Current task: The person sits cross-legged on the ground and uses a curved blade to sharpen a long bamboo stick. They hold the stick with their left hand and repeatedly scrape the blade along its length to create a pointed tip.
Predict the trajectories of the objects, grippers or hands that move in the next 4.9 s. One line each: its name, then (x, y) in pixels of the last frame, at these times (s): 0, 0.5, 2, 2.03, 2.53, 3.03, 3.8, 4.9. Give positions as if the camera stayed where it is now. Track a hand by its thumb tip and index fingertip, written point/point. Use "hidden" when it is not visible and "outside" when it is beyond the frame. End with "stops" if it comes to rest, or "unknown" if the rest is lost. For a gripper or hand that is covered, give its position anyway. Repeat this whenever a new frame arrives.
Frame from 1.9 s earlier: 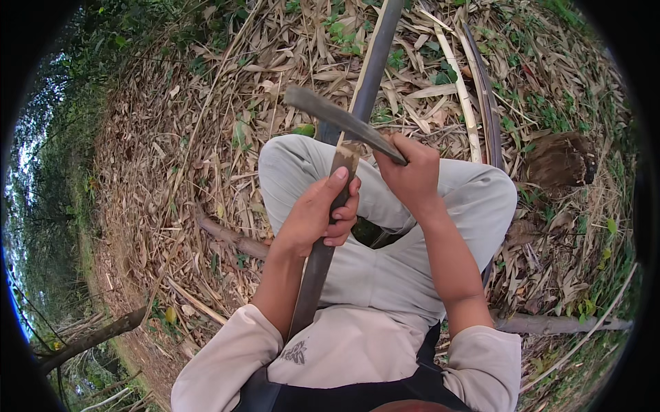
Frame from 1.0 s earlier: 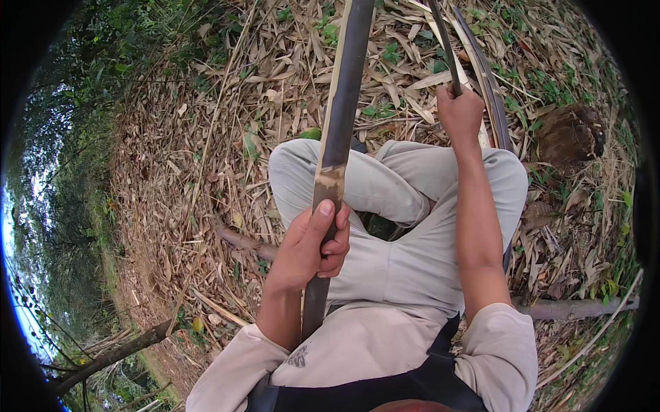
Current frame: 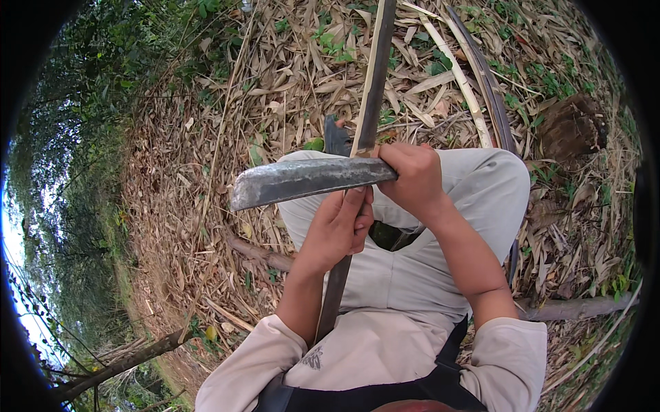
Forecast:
long split bamboo stick: (362, 150) (366, 155) (359, 144) (360, 144) (376, 141) (370, 148) (333, 157) (344, 190)
machete with wooden handle: (330, 176) (324, 185) (323, 170) (323, 171) (327, 163) (322, 175) (358, 115) (475, 50)
left hand: (358, 179)/(371, 203) (364, 186)/(374, 206) (354, 174)/(367, 198) (354, 174)/(367, 199) (370, 180)/(381, 201) (371, 186)/(375, 201) (332, 183)/(348, 200) (348, 224)/(360, 235)
right hand: (381, 166)/(384, 162) (374, 172)/(386, 168) (380, 156)/(389, 157) (381, 157)/(389, 157) (389, 155)/(397, 154) (388, 159)/(396, 160) (386, 137)/(399, 141) (457, 82)/(461, 97)

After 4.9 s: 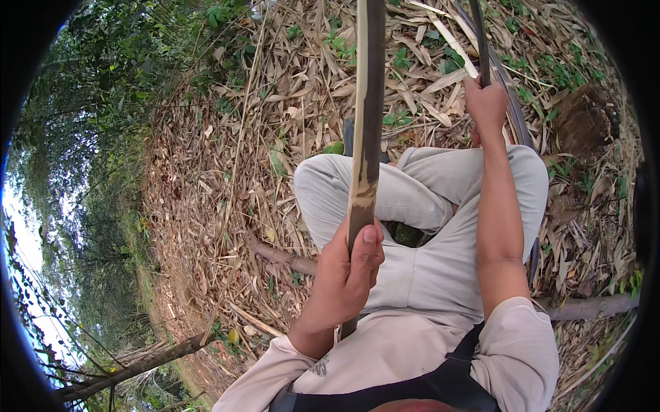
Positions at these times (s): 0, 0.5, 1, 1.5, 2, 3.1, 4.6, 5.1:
long split bamboo stick: (363, 194) (374, 149) (362, 153) (380, 163) (386, 145) (386, 166) (360, 165) (386, 154)
machete with wooden handle: (482, 46) (336, 172) (400, 89) (381, 112) (346, 171) (381, 106) (426, 83) (344, 177)
left hand: (368, 227)/(381, 238) (379, 188)/(387, 200) (369, 180)/(381, 193) (388, 193)/(387, 198) (390, 191)/(393, 200) (387, 187)/(399, 205) (362, 186)/(381, 203) (387, 187)/(397, 208)
right hand: (467, 80)/(473, 95) (395, 162)/(404, 161) (407, 129)/(422, 137) (418, 124)/(428, 132) (394, 157)/(406, 157) (414, 128)/(425, 132) (423, 125)/(436, 134) (399, 167)/(409, 165)

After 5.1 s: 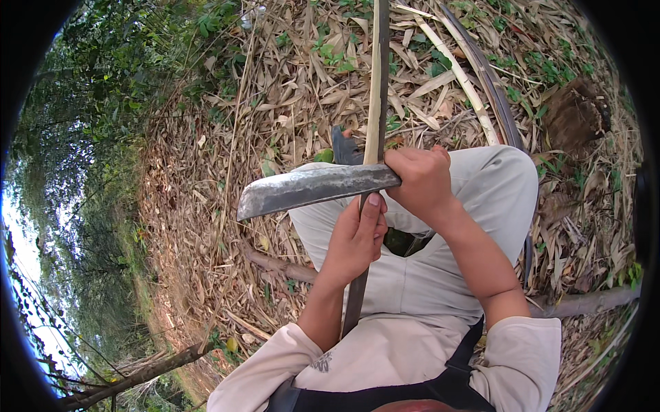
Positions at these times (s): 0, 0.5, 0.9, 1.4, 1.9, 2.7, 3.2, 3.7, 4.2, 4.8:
long split bamboo stick: (372, 160) (371, 176) (379, 180) (359, 158) (368, 206) (351, 227) (361, 222) (356, 191) (353, 175) (342, 160)
machete with wooden handle: (332, 183) (357, 127) (408, 64) (355, 138) (388, 93) (367, 113) (427, 89) (352, 128) (330, 198) (349, 178)
left hand: (374, 193)/(385, 213) (374, 197)/(380, 214) (379, 204)/(390, 221) (357, 175)/(364, 197) (371, 226)/(373, 243) (348, 242)/(361, 259) (359, 235)/(375, 242) (358, 200)/(370, 205) (354, 194)/(365, 210) (348, 196)/(356, 208)
right hand: (387, 172)/(396, 170) (399, 143)/(408, 145) (419, 106)/(427, 111) (394, 150)/(402, 146) (412, 124)/(420, 126) (397, 134)/(405, 136) (398, 119)/(398, 125) (376, 157)/(382, 154) (371, 179)/(383, 181) (385, 153)/(393, 158)

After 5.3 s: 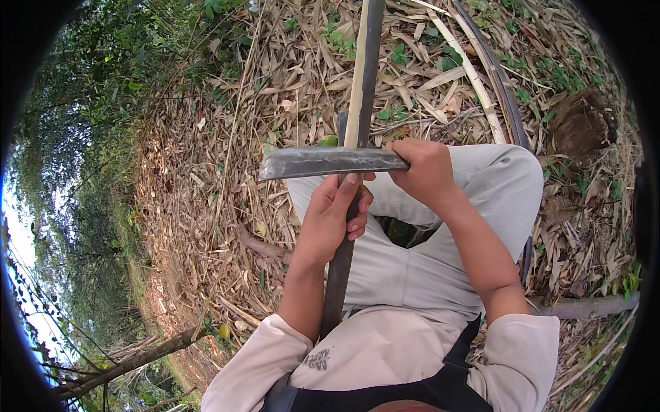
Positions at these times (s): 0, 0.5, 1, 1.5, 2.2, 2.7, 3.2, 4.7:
long split bamboo stick: (355, 144) (373, 156) (337, 173) (368, 144) (369, 166) (360, 158) (375, 151) (362, 145)
machete with wooden handle: (344, 161) (338, 182) (430, 89) (328, 168) (354, 149) (359, 134) (337, 181) (333, 174)
left hand: (353, 172)/(372, 180) (376, 183)/(383, 196) (344, 183)/(356, 190) (369, 171)/(384, 182) (376, 177)/(379, 182) (363, 164)/(380, 178) (377, 176)/(385, 193) (364, 163)/(379, 180)
right hand: (388, 155)/(397, 157) (383, 168)/(388, 163) (425, 103)/(431, 114) (382, 160)/(389, 157) (393, 131)/(406, 138) (394, 141)/(401, 142) (388, 162)/(394, 160) (387, 144)/(401, 152)

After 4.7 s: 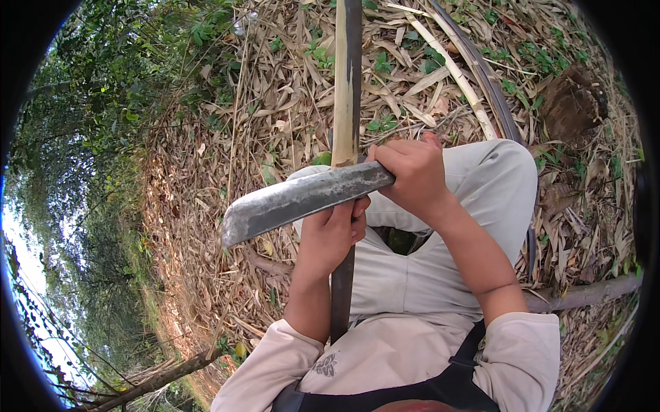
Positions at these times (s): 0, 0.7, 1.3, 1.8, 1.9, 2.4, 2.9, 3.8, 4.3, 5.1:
long split bamboo stick: (344, 163) (346, 172) (347, 166) (353, 166) (355, 164) (346, 181) (355, 164) (362, 153) (358, 147) (332, 196)
machete with wooden handle: (322, 193) (339, 149) (318, 193) (322, 197) (324, 198) (402, 57) (322, 193) (332, 180) (354, 167) (378, 87)
left hand: (348, 180)/(365, 194) (349, 177)/(365, 192) (342, 183)/(362, 195) (351, 184)/(364, 211) (352, 185)/(370, 205) (343, 187)/(364, 204) (359, 188)/(377, 200) (365, 181)/(377, 194) (354, 196)/(365, 208) (347, 210)/(341, 213)
right hand: (371, 158)/(385, 164) (384, 138)/(398, 142) (372, 171)/(376, 169) (374, 169)/(384, 167) (375, 167)/(383, 167) (411, 105)/(421, 122) (375, 171)/(387, 170) (380, 158)/(390, 159) (398, 133)/(404, 136) (385, 131)/(389, 130)

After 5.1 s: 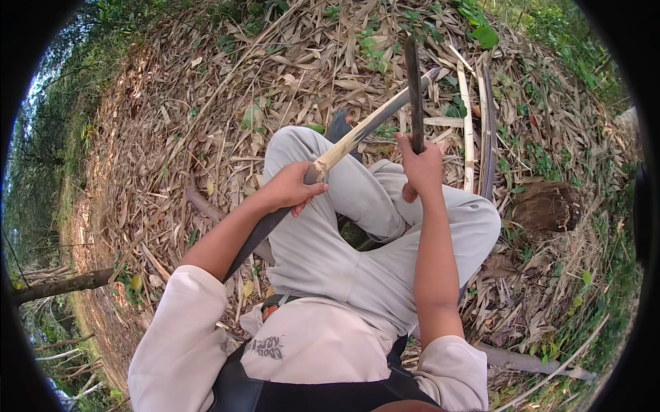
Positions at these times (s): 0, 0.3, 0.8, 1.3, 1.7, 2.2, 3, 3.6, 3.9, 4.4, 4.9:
long split bamboo stick: (321, 167) (309, 169) (322, 159) (327, 134) (342, 113) (338, 112) (350, 117) (350, 118) (331, 113) (378, 103) (362, 124)
machete with wooden handle: (416, 103) (352, 127) (367, 116) (370, 125) (408, 166) (380, 140) (366, 137) (425, 154) (412, 149) (343, 131) (388, 137)
left hand: (329, 186)/(319, 186) (303, 187)/(291, 188) (297, 253)/(276, 193) (112, 265)/(181, 170) (163, 254)/(232, 161) (203, 197)/(248, 187) (164, 254)/(235, 179) (163, 243)/(225, 163) (137, 168)/(181, 159) (236, 120)/(257, 135) (236, 163)/(248, 171)
right hand: (399, 139)/(400, 140) (352, 172)/(356, 154) (366, 163)/(367, 144) (373, 179)/(383, 160) (391, 218)/(398, 196) (385, 205)/(388, 190) (388, 200)/(391, 190) (421, 180)/(425, 187) (408, 181)/(412, 179) (365, 189)/(372, 177) (389, 182)/(392, 178)

